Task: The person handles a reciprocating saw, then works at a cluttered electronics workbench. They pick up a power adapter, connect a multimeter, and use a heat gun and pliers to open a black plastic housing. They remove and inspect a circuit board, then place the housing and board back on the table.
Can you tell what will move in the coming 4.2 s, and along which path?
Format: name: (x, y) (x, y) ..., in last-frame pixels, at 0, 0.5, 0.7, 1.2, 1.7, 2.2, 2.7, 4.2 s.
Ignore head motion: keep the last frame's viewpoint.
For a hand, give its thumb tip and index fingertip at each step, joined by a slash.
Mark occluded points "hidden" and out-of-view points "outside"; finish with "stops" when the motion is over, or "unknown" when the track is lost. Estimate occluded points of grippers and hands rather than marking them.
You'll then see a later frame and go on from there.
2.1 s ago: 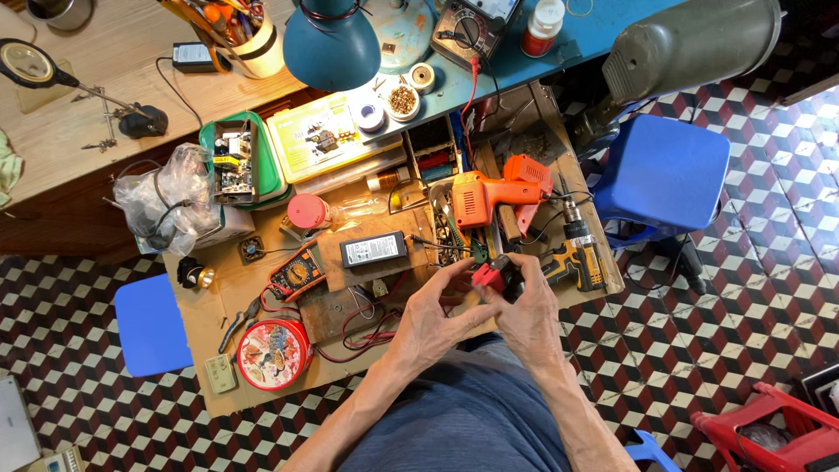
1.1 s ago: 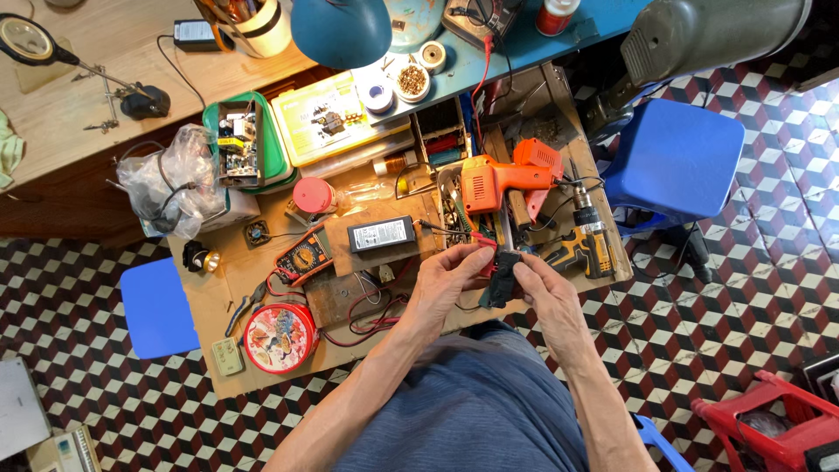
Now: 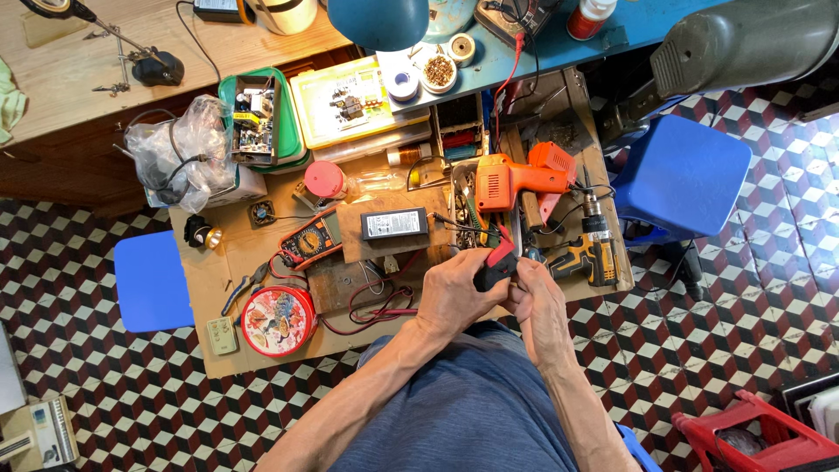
red and black trigger switch: (497, 266) (502, 267) (504, 266) (531, 268) (546, 267) (538, 268) (550, 270) (547, 268)
left hand: (507, 279)/(496, 252) (510, 284)/(499, 252) (512, 283)/(502, 248) (516, 301)/(512, 267) (518, 293)/(528, 281) (518, 301)/(519, 283) (518, 297)/(531, 291) (525, 305)/(524, 286)
right hand: (528, 266)/(509, 258) (514, 268)/(513, 257) (540, 266)/(517, 254) (565, 267)/(542, 256) (552, 278)/(532, 256) (545, 274)/(534, 254) (554, 289)/(535, 258) (552, 280)/(541, 251)

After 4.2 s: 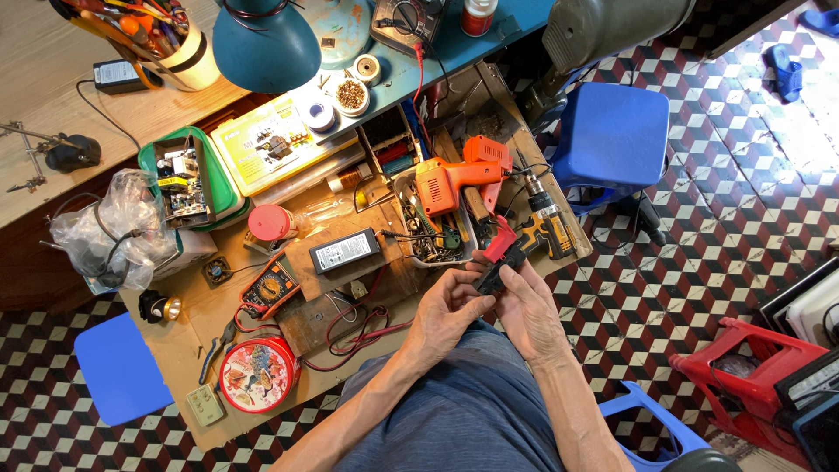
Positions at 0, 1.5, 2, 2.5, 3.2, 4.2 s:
red and black trigger switch: (501, 258) (469, 270) (472, 271) (479, 262) (595, 278) (525, 186)
left hand: (487, 299)/(485, 280) (475, 289)/(459, 247) (476, 292)/(463, 257) (485, 287)/(467, 246) (507, 299)/(477, 248) (433, 283)/(394, 272)
right hand: (506, 268)/(493, 243) (499, 270)/(485, 259) (478, 275)/(477, 262) (501, 268)/(489, 253) (570, 269)/(564, 281) (488, 180)/(501, 207)

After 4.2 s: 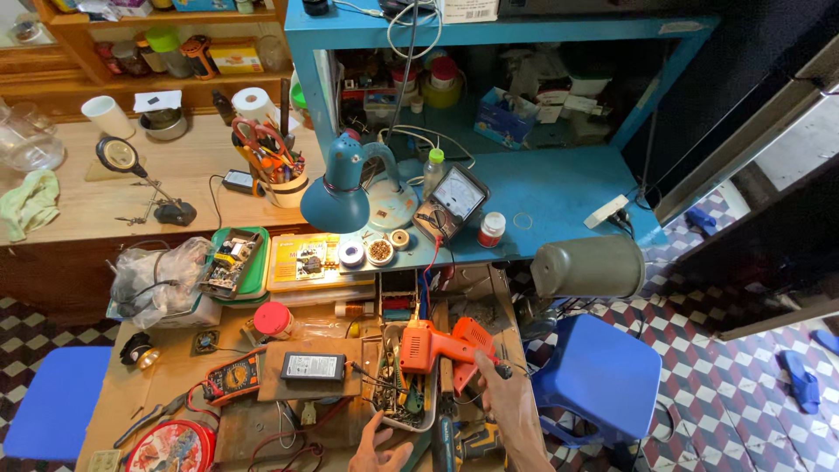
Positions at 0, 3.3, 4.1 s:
red and black trigger switch: (502, 370) (619, 206) hidden
left hand: (405, 443)/(375, 416) (419, 379)/(422, 386) (301, 379)/(297, 352)
right hand: (479, 357)/(485, 385) (728, 247)/(727, 246) (449, 444)/(475, 423)

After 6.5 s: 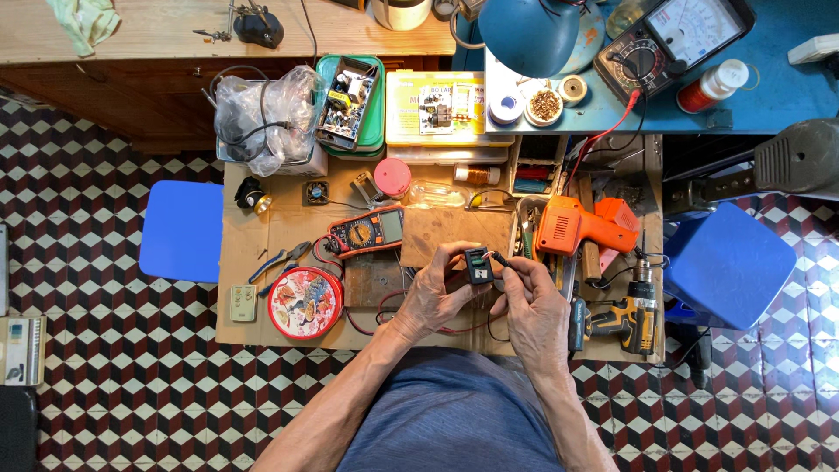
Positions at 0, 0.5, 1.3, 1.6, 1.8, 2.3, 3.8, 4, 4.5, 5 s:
black power adapter: (478, 267) (476, 265) (473, 265) (475, 286) (480, 273) (459, 228) stops
flat dark green utility knife: (529, 327) (529, 327) (529, 327) (529, 327) (529, 327) (529, 327) (513, 334) (517, 344) (516, 252) (509, 254)
left hand: (483, 285)/(472, 248) (481, 282)/(469, 244) (477, 279)/(466, 245) (479, 279)/(475, 251) (472, 269)/(476, 255) (458, 225)/(448, 217) (333, 339)/(331, 331) (357, 329)/(355, 322) (438, 330)/(432, 317) (505, 293)/(485, 284)
right hand: (508, 272)/(506, 263) (506, 271)/(503, 262) (504, 273)/(499, 265) (501, 252)/(500, 239) (509, 247)/(511, 230) (617, 313)/(611, 307) (518, 320)/(518, 339) (514, 337)/(516, 346) (537, 262)/(546, 259) (604, 239)/(615, 211)

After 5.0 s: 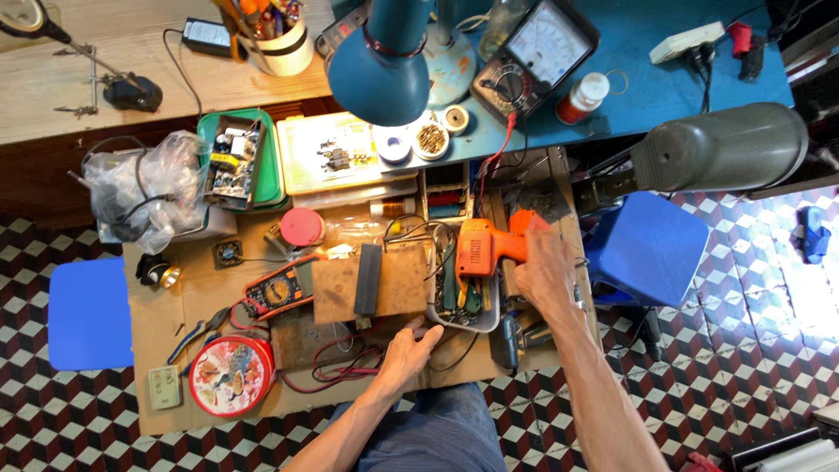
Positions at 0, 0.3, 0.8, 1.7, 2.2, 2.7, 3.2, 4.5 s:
orange soldering gun: (489, 246) (483, 253) (502, 314) (447, 323) (619, 412) (681, 378) (650, 364) (646, 352)
left hand: (437, 331)/(423, 321) (439, 320)/(432, 330) (471, 340)/(455, 305) (485, 392)/(455, 307) (671, 451)/(609, 383) (778, 436)/(695, 361) (733, 411)/(704, 354) (760, 403)/(706, 341)
right hand: (524, 264)/(530, 236) (520, 275)/(524, 258) (522, 357)/(546, 332) outside outside (820, 369)/(804, 337) outside/(794, 344) (835, 333)/(796, 319)

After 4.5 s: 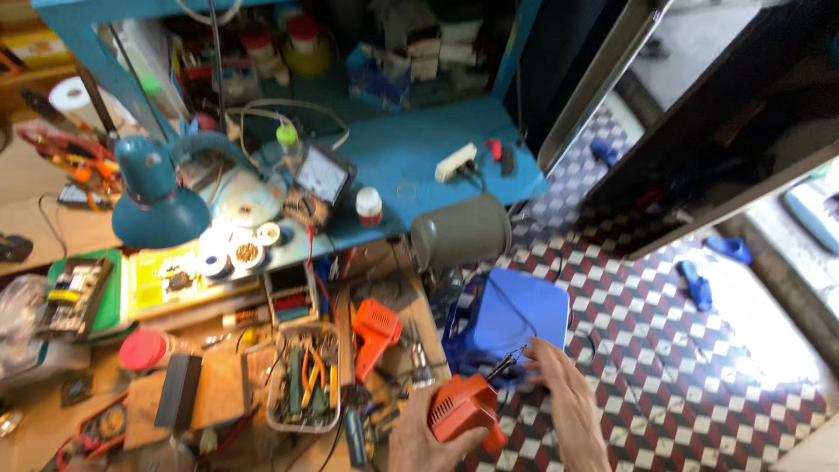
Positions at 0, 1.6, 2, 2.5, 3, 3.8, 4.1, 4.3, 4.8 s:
orange soldering gun: (464, 408) (447, 132) (447, 132) (447, 132) (447, 132) hidden hidden hidden hidden
orange soldering gun: (375, 328) (369, 335) (367, 335) (326, 309) (173, 336) (85, 408) outside outside outside
left hand: (485, 429)/(448, 378) (362, 372)/(344, 329) (362, 363)/(344, 322) (328, 339)/(268, 326) (160, 392)/(146, 367) (45, 442)/(18, 441) outside outside outside
right hand: (550, 354)/(535, 348) (567, 218)/(574, 210) (513, 362)/(516, 354) (445, 442)/(462, 423) (378, 373)/(367, 396) (271, 360)/(279, 369) (226, 418)/(235, 416) (213, 432)/(225, 424) (208, 465)/(222, 452)

